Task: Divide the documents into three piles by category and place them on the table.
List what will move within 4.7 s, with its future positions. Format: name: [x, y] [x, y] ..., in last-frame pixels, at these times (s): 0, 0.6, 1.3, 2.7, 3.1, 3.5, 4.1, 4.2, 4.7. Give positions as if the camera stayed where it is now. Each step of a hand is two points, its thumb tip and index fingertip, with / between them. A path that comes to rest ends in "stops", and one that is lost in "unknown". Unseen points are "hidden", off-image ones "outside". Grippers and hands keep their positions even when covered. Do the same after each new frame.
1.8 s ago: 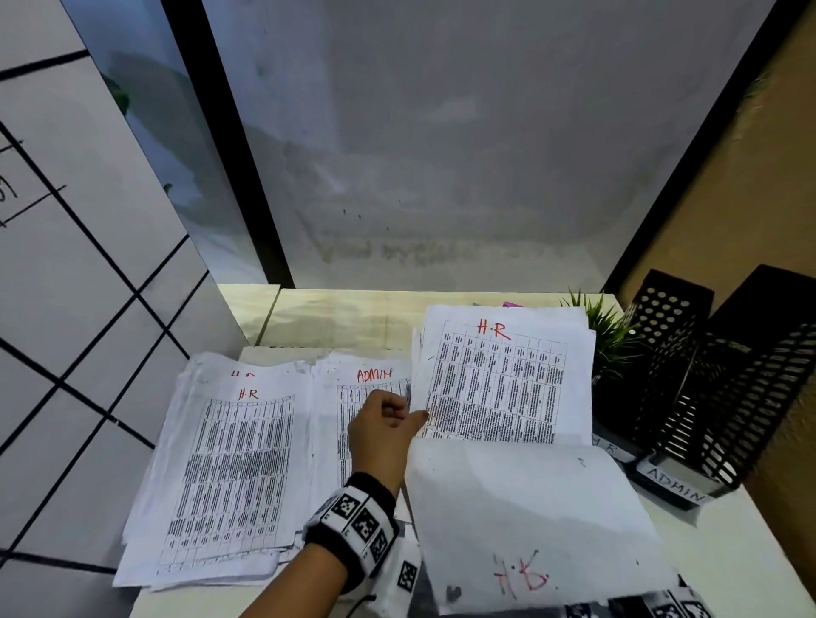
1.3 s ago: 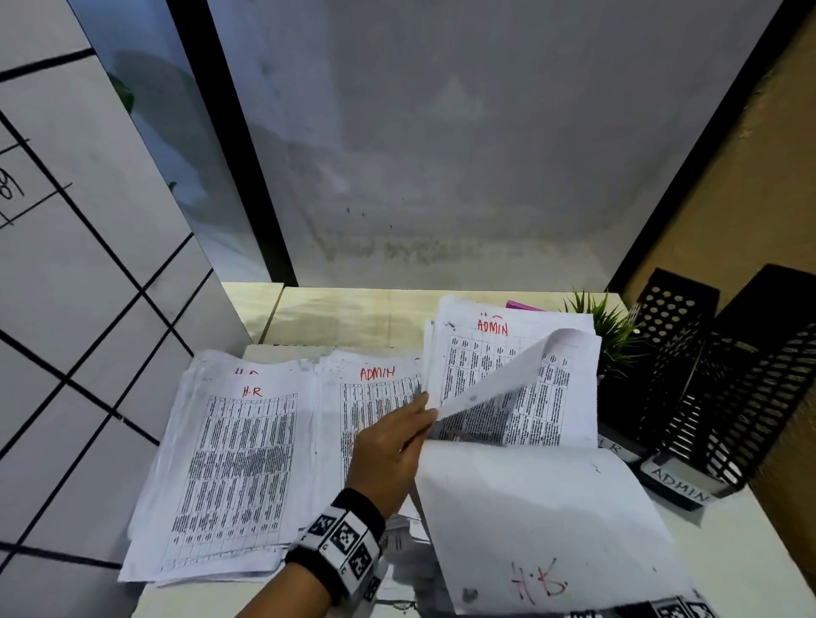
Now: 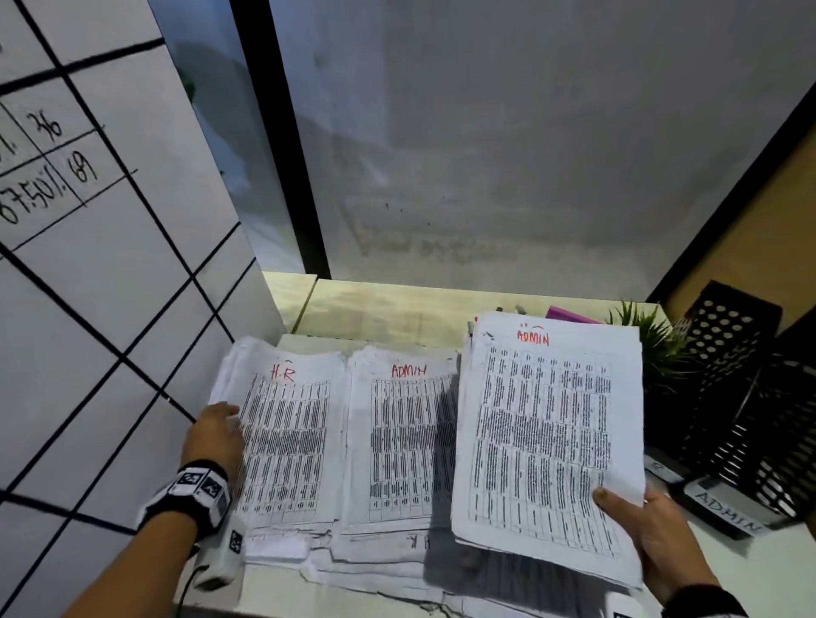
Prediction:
thin stack of printed documents: [551, 440] [541, 454] [542, 454] [537, 448] [542, 447] [544, 446] [546, 436] [578, 445] [599, 430]
printed sheets marked ADMIN in red: [551, 440] [546, 455] [546, 457] [547, 450] [549, 447] [551, 447] [553, 436] [534, 416] [409, 428]
left hand: [233, 435]/[236, 414] [467, 422]/[446, 411] [454, 421]/[466, 407] [467, 417]/[469, 419] [441, 420]/[454, 412] [463, 423]/[468, 400] [469, 424]/[461, 429] [450, 412]/[447, 411] [346, 430]/[360, 408]
right hand: [592, 496]/[589, 472] [589, 506]/[586, 477] [579, 506]/[578, 478] [576, 496]/[576, 473] [582, 497]/[582, 474] [580, 497]/[582, 475] [580, 488]/[576, 464] [587, 486]/[583, 462] [614, 491]/[619, 473]

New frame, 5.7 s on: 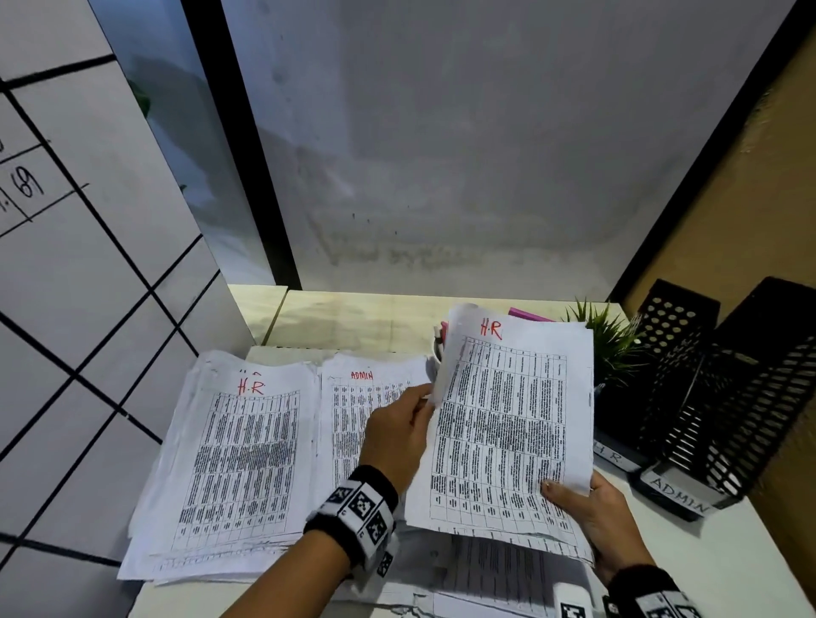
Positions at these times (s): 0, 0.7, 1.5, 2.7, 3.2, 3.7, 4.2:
thin stack of printed documents: [506, 431] [505, 437] [473, 443] [226, 465] stops
thick stack of printed documents: [504, 573] [504, 573] [504, 573] [504, 573] [504, 573] [517, 477] [585, 463]
printed sheet marked ADMIN in red and black: hidden hidden hidden [504, 502] [504, 502] [495, 506] [572, 497]
left hand: [433, 404]/[434, 386] [448, 426]/[446, 407] [400, 444]/[395, 444] [331, 437]/[339, 419] [455, 526]/[447, 467] [439, 541]/[436, 501] [487, 488]/[456, 449]
right hand: [536, 500]/[541, 466] [539, 503]/[544, 473] [520, 490]/[522, 470] [467, 453]/[487, 442] [544, 518]/[569, 509] [551, 516]/[558, 513] [640, 505]/[642, 498]

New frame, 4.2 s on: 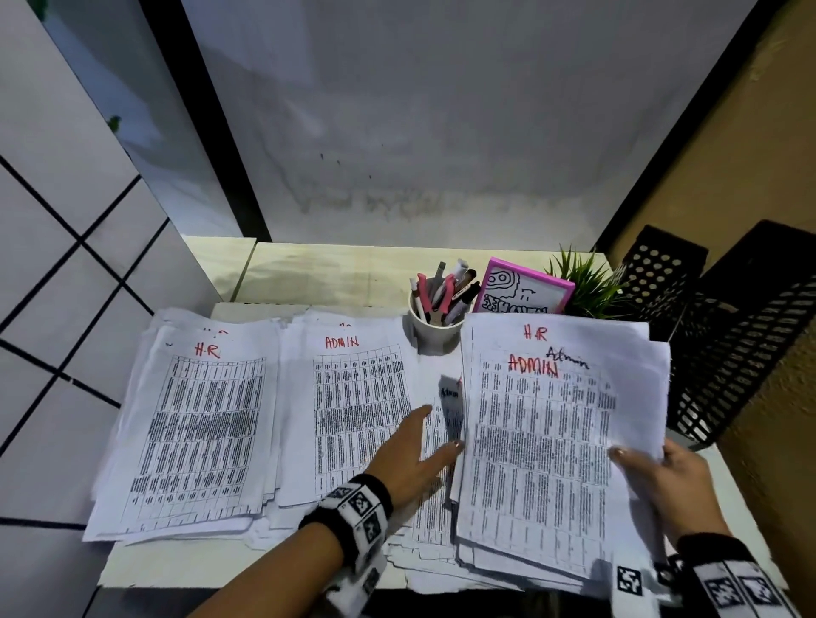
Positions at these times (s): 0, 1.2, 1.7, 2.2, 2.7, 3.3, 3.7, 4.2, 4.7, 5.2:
thick stack of printed documents: [558, 446] [506, 395] [488, 402] [488, 400] [508, 373] [518, 392] [474, 409] [472, 412] [480, 415] [480, 399]
printed sheet marked ADMIN in red and black: [546, 452] [484, 414] [470, 421] [453, 439] [413, 411] [343, 409] [254, 414] stops
printed sheets marked HR in red: hidden hidden hidden [467, 339] [520, 298] [514, 396] [469, 413] [467, 416] [473, 422] [479, 422]
left hand: [461, 443]/[432, 404] [427, 345]/[406, 335] [407, 347]/[407, 341] [417, 392]/[432, 409] [375, 381]/[344, 381] [294, 410]/[314, 390] [392, 337]/[377, 332] [406, 344]/[387, 340] [411, 382]/[416, 369] [416, 370]/[398, 385]
right hand: [613, 453]/[615, 447] [535, 431]/[538, 422] [518, 445]/[525, 437] [509, 445]/[524, 440] [518, 442]/[514, 430] [552, 443]/[549, 428] [521, 450]/[522, 435] [515, 464]/[514, 438] [513, 455]/[517, 439] [535, 437]/[528, 426]

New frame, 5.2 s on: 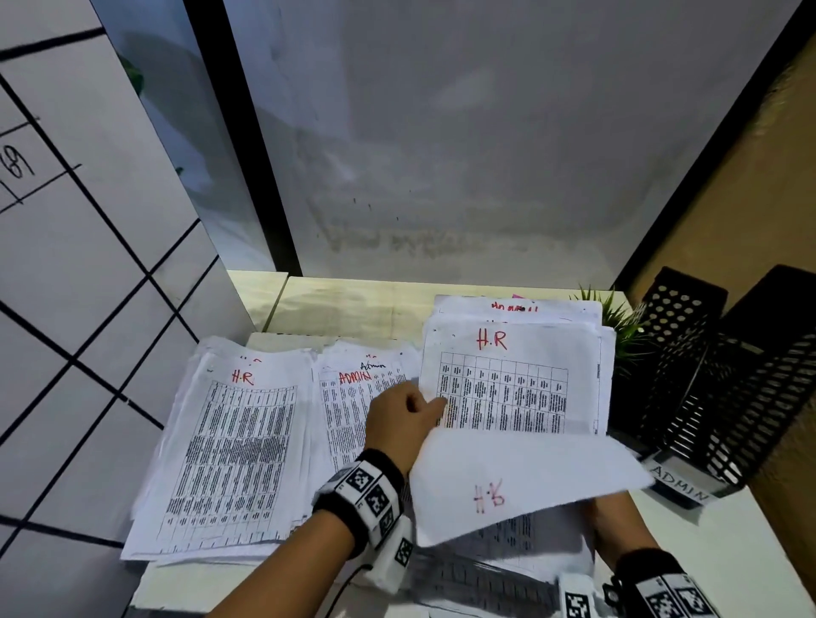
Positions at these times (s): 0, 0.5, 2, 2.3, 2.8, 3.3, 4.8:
thick stack of printed documents: [513, 427] [510, 432] [514, 444] [501, 453] [496, 453] [505, 449] [509, 438]
printed sheets marked HR in red: [507, 452] [502, 446] [240, 435] [223, 442] stops
printed sheets marked ADMIN in red: hidden hidden [505, 453] [490, 461] [488, 462] [497, 459] [494, 460]
left hand: [443, 402]/[426, 416] [427, 389]/[424, 371] [200, 431]/[195, 415] [292, 404]/[286, 388] [412, 394]/[392, 379] [432, 423]/[442, 412] [440, 452]/[432, 427]
right hand: [560, 473]/[553, 462] [539, 491]/[538, 469] [551, 488]/[550, 477] [541, 494]/[541, 483] [532, 503]/[537, 490] [539, 496]/[539, 484] [535, 500]/[528, 474]

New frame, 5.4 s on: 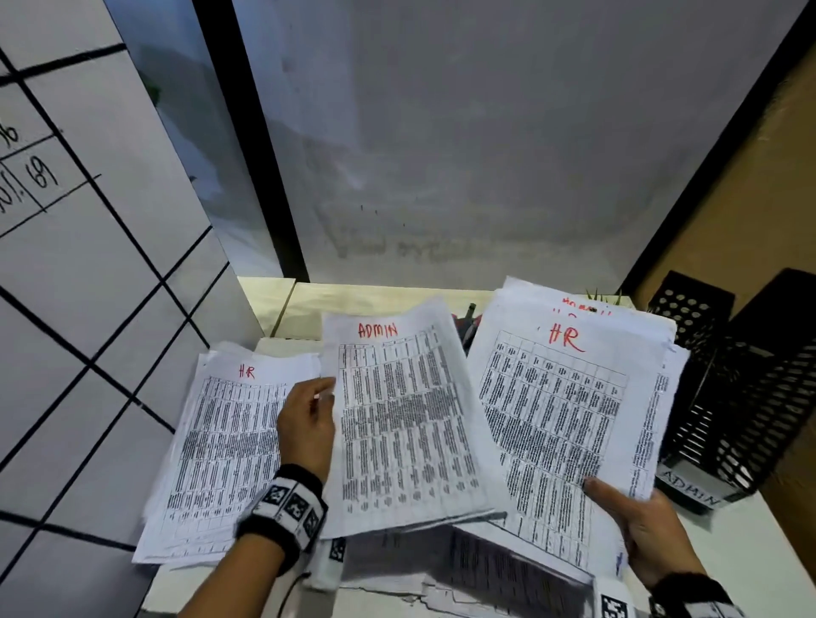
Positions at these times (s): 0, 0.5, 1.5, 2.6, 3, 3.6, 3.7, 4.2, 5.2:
thick stack of printed documents: [567, 427] [543, 436] [519, 437] [519, 445] [531, 439] [520, 448] [517, 444] stops
printed sheets marked ADMIN in red: [405, 414] [388, 431] [348, 422] stops
printed sheets marked HR in red: [558, 440] [536, 441] [510, 444] [506, 449] [517, 442] [294, 414] [267, 435] [248, 447] [248, 447]
printed sheets marked ADMIN in black and blue: hidden hidden hidden [463, 337] [476, 345] [521, 448] [517, 447] [510, 455] [514, 452]
left hand: [326, 394]/[335, 381] [341, 434]/[353, 406] [426, 406]/[444, 399] [439, 391]/[440, 367] [446, 434]/[436, 407] [223, 428]/[240, 411] [196, 445]/[217, 422] [345, 403]/[339, 392] [430, 393]/[430, 389]
right hand: [584, 492]/[584, 461] [579, 497]/[580, 465] [556, 491]/[549, 472] [561, 501]/[553, 475] [557, 495]/[551, 469] [552, 492]/[555, 474] [544, 493]/[549, 472] [548, 496]/[543, 470] [549, 502]/[545, 473]

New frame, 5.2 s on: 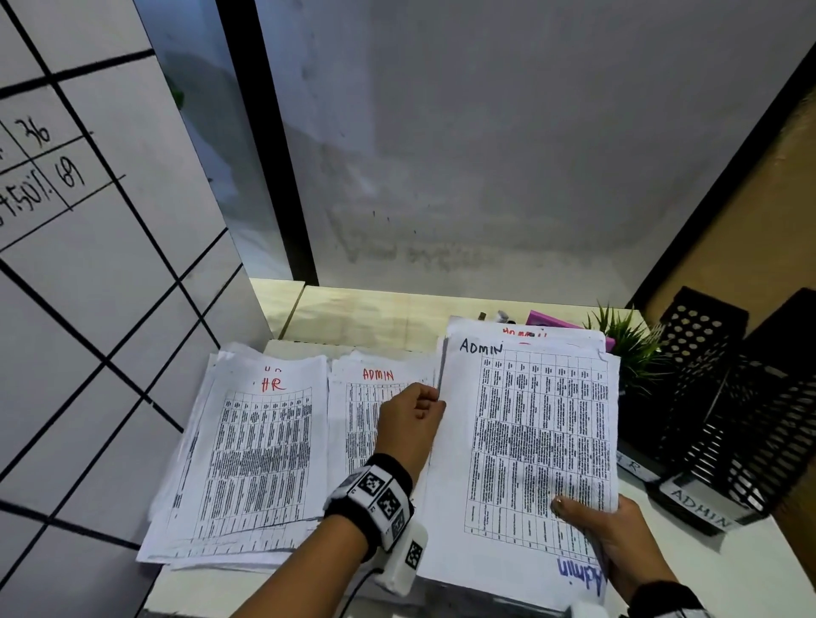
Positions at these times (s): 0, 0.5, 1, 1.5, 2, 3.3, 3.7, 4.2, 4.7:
thick stack of printed documents: [523, 461] [516, 456] [522, 455] [518, 456] [517, 451] [572, 429] [543, 439] [513, 440] [505, 440]
printed sheets marked ADMIN in black and blue: [523, 465] [519, 462] [526, 466] [523, 461] [520, 456] [391, 403] [397, 412] stops
left hand: [440, 402]/[440, 398] [443, 418]/[452, 406] [440, 401]/[457, 403] [442, 405]/[440, 400] [446, 414]/[446, 380] [318, 421]/[329, 408] [357, 441]/[365, 418] [458, 406]/[454, 383] [427, 391]/[410, 381]
right hand: [559, 517]/[554, 488] [553, 514]/[549, 486] [554, 512]/[552, 488] [548, 506]/[546, 482] [540, 505]/[548, 476] [598, 481]/[601, 460] [585, 493]/[583, 468] [563, 474]/[555, 464] [560, 473]/[553, 450]

